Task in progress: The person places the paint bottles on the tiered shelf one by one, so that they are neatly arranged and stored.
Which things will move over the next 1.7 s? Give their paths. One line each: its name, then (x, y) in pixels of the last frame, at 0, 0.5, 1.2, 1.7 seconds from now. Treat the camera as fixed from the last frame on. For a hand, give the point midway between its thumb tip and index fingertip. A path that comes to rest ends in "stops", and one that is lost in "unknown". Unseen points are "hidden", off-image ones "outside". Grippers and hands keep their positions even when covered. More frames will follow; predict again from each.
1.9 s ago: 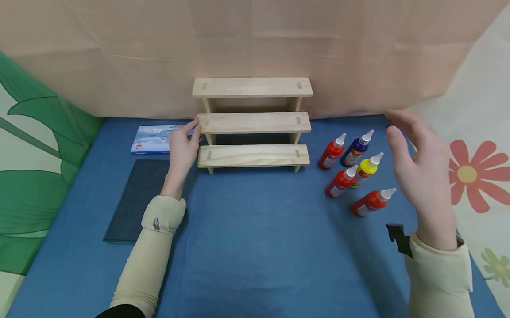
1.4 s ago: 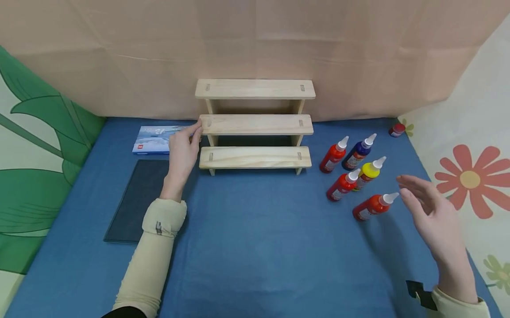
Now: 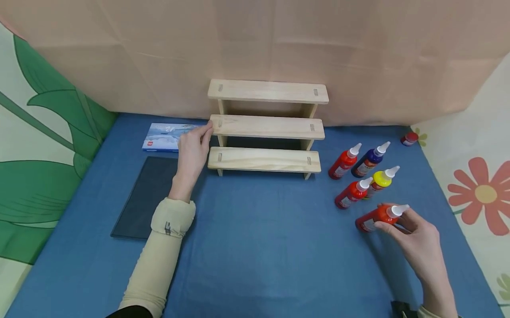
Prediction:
orange-red paint bottle: (378, 217) (381, 214) (359, 185) (339, 156)
right hand: (376, 211) (382, 204) (359, 174) (338, 145)

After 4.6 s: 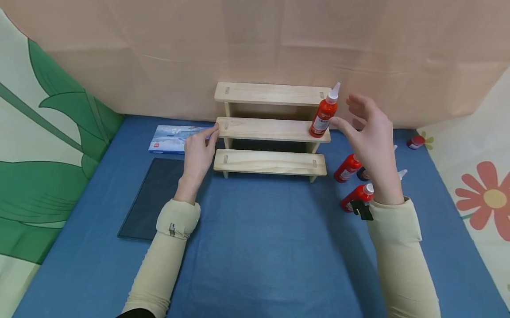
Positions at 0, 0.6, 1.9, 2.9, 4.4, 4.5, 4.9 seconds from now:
red paint bottle: (357, 197) (357, 197) (357, 197) (359, 196) (353, 186) (353, 183) (349, 172)
right hand: (337, 106) (352, 131) (366, 174) (355, 190) (350, 180) (350, 176) (347, 167)

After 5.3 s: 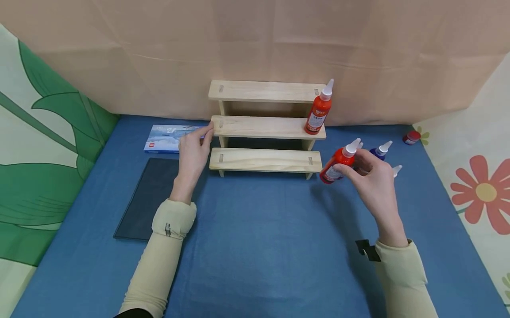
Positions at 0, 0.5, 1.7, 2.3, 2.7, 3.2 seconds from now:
red paint bottle: (338, 163) (332, 157) (306, 139) (289, 127) (282, 119) (273, 111)
right hand: (337, 156) (330, 148) (303, 131) (287, 118) (279, 109) (269, 101)

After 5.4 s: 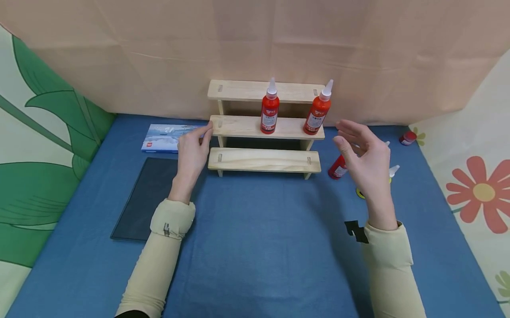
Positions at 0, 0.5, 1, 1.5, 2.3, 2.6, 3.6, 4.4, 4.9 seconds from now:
yellow paint bottle: (363, 191) (363, 191) (363, 191) (363, 191) (363, 191) (383, 183) (382, 183) (380, 181) (374, 177)
right hand: (334, 128) (385, 137) (403, 148) (394, 166) (381, 175) (379, 175) (375, 177) (372, 172) (362, 168)

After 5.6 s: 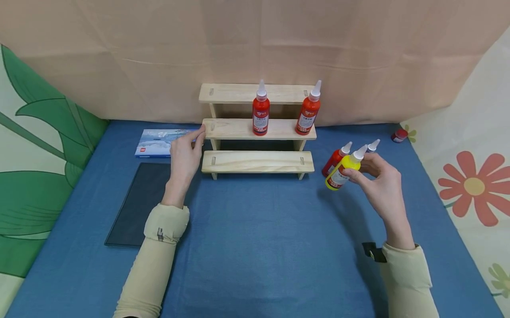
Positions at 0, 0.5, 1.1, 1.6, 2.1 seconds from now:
yellow paint bottle: (343, 170) (334, 166) (317, 161) (306, 158) (291, 153)
right hand: (345, 162) (334, 157) (318, 153) (306, 150) (290, 145)

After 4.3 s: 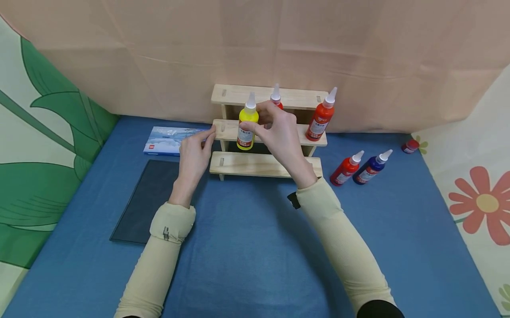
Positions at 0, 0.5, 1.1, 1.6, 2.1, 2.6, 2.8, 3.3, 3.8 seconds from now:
yellow paint bottle: (247, 126) (241, 119) (233, 116) (228, 115) stops
right hand: (244, 118) (236, 111) (228, 108) (222, 107) (221, 105) (225, 106) (228, 108) (239, 115) (264, 121)

